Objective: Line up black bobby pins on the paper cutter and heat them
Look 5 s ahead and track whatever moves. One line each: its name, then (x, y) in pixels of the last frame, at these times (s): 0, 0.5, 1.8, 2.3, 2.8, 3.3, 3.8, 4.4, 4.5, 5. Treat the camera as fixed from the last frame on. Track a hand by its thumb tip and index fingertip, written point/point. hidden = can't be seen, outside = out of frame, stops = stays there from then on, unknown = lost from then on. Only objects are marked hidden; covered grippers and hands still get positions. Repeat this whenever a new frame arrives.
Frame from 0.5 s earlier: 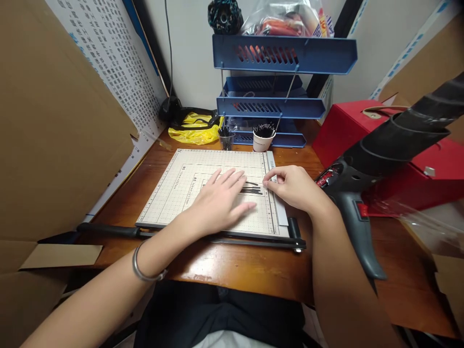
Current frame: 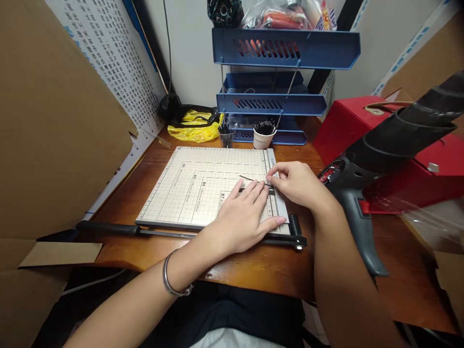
left hand: (285, 217)/(269, 187) (262, 190)/(262, 186) (282, 216)/(267, 183) (263, 208)/(247, 180) (244, 189)/(243, 185) (265, 209)/(259, 184) (270, 213)/(261, 186) (275, 217)/(264, 186) stops
right hand: (270, 177)/(267, 180) (270, 176)/(267, 178) (273, 185)/(268, 189) (272, 180)/(266, 176) (267, 193)/(263, 187) (267, 192)/(263, 187) (270, 185)/(270, 180) (274, 185)/(271, 177) stops

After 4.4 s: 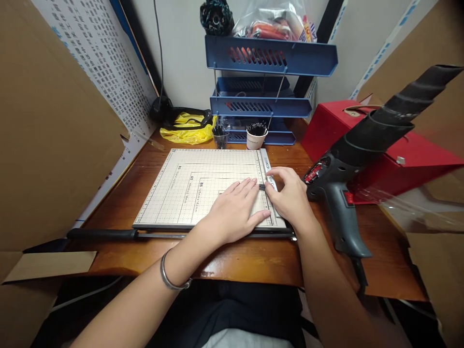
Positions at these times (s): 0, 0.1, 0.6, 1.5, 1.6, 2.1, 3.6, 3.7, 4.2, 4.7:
bunch of black bobby pins: (260, 188) (260, 187) (261, 187) (260, 187) (260, 186) (258, 187) (248, 187) stops
left hand: (272, 213)/(260, 184) (272, 213)/(259, 184) (271, 211)/(261, 185) (272, 209)/(259, 181) (274, 211)/(260, 183) (284, 220)/(265, 184) (249, 205)/(248, 184) (249, 204)/(249, 184) (247, 203)/(240, 183) (244, 190)/(249, 185)
right hand: (269, 183)/(266, 176) (269, 183)/(266, 176) (270, 184)/(265, 178) (274, 184)/(266, 179) (272, 187)/(264, 180) (277, 181)/(267, 180) (253, 202)/(250, 184) stops

